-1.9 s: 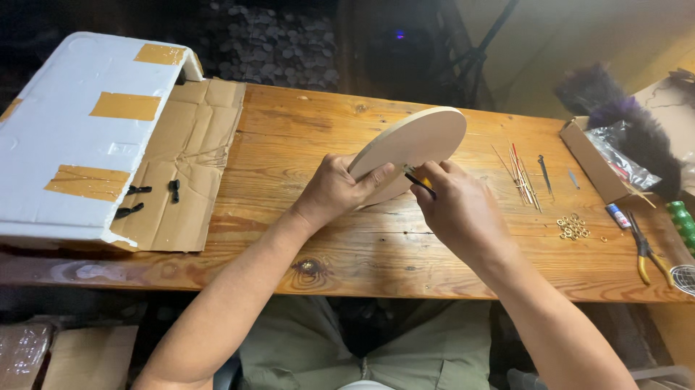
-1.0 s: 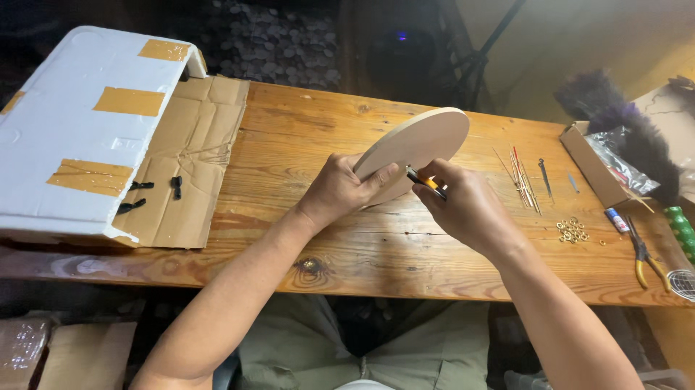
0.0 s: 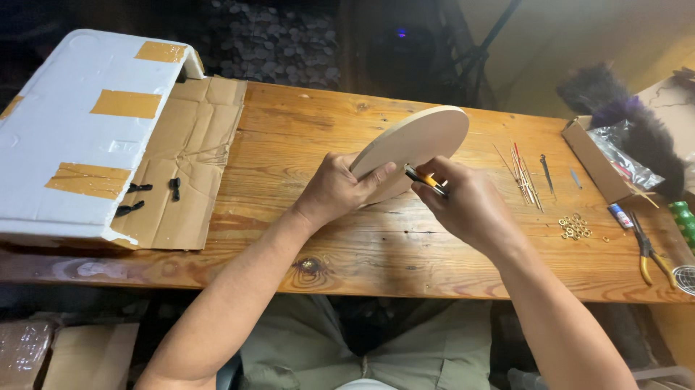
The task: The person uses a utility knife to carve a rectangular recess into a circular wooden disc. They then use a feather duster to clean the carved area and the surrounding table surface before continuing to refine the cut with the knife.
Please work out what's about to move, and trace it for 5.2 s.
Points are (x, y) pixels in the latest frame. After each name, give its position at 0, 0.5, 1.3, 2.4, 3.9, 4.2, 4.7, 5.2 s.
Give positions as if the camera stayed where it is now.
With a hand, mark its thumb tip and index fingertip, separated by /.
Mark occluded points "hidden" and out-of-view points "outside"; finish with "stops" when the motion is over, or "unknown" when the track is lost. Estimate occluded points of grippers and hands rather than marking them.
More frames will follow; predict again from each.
round wooden disc: (407, 155) (401, 153) (414, 142) (391, 211) stops
orange and black utility knife: (432, 183) (428, 182) (481, 196) (458, 196) (445, 182) (445, 183) (446, 185) (450, 191)
left hand: (389, 171)/(375, 187) (390, 166)/(377, 180) (387, 156)/(372, 149) (376, 173)/(371, 170) (385, 191)/(355, 174) stops
right hand: (418, 190)/(417, 175) (419, 196)/(417, 176) (460, 173)/(468, 168) (427, 203)/(421, 194) (400, 213)/(407, 204) stops

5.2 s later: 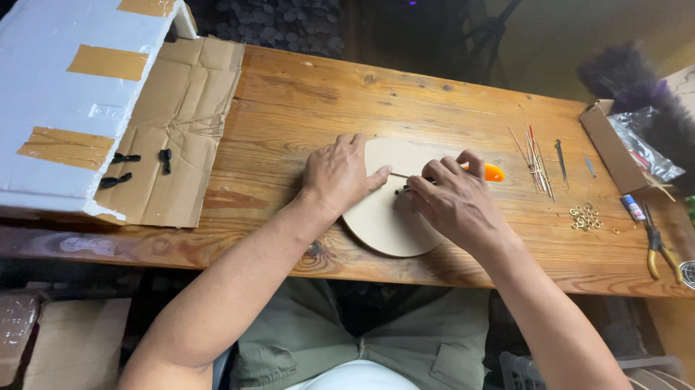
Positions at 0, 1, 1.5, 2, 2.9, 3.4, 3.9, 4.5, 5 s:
left hand: (389, 168)/(358, 151) (390, 245)/(390, 167) (399, 244)/(388, 167) (404, 241)/(388, 166) (416, 258)/(374, 186) stops

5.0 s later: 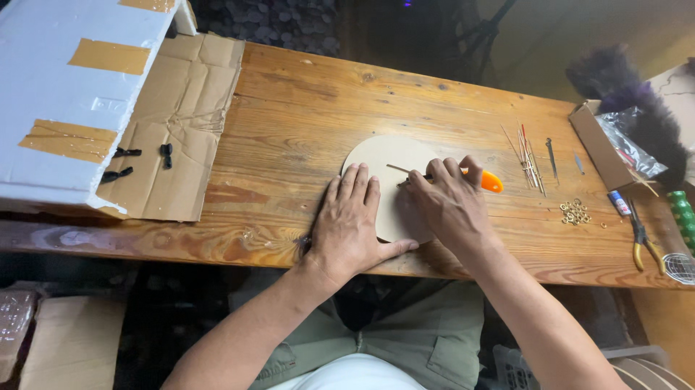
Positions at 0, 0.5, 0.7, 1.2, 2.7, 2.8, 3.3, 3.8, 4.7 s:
round wooden disc: (397, 190) (398, 190) (397, 189) (405, 188) stops
left hand: (416, 250)/(375, 183) (417, 250)/(374, 184) (422, 250)/(376, 184) (411, 252)/(377, 181) (426, 253)/(398, 189) (427, 254)/(399, 190) (425, 251)/(393, 191) (427, 250)/(402, 196) (428, 248)/(405, 201)
right hand: (413, 193)/(417, 185) (415, 192)/(418, 187) (415, 191)/(422, 182) (424, 185)/(430, 172) (425, 191)/(431, 186) (427, 193)/(432, 183) (428, 189)/(434, 178) (429, 187)/(436, 177) (424, 191)/(428, 182)

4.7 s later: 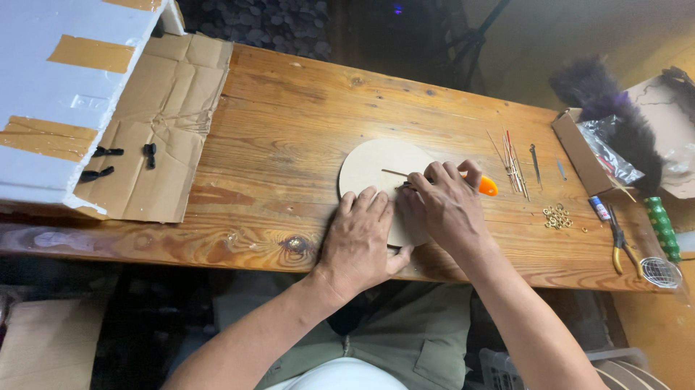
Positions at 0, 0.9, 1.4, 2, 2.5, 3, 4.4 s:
left hand: (413, 252)/(391, 205) (402, 251)/(387, 206) (411, 253)/(391, 214) (413, 252)/(391, 217) (394, 254)/(390, 206) (411, 257)/(400, 218) (412, 257)/(401, 220)

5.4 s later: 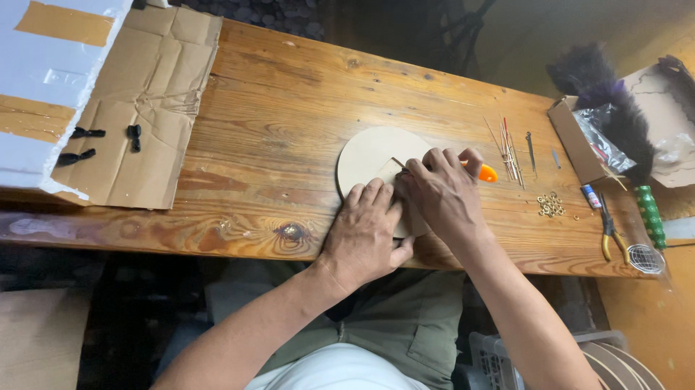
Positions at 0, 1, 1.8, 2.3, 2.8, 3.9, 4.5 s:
round wooden disc: (391, 182) (392, 182) (397, 179) (391, 169) (400, 172) (416, 172) (420, 172)
orange and black utility knife: (458, 171) (457, 167) (458, 185) (460, 170) (450, 184) (432, 185) (437, 191)
left hand: (412, 244)/(395, 214) (410, 244)/(394, 214) (391, 180)/(348, 141) (382, 157)/(371, 146) (389, 167)/(381, 176) (405, 180)/(403, 176) (409, 186)/(411, 164)
right hand: (408, 179)/(415, 174) (406, 179)/(412, 172) (440, 190)/(455, 189) (439, 171)/(453, 162) (445, 183)/(434, 182) (444, 192)/(436, 188) (434, 198)/(439, 187)

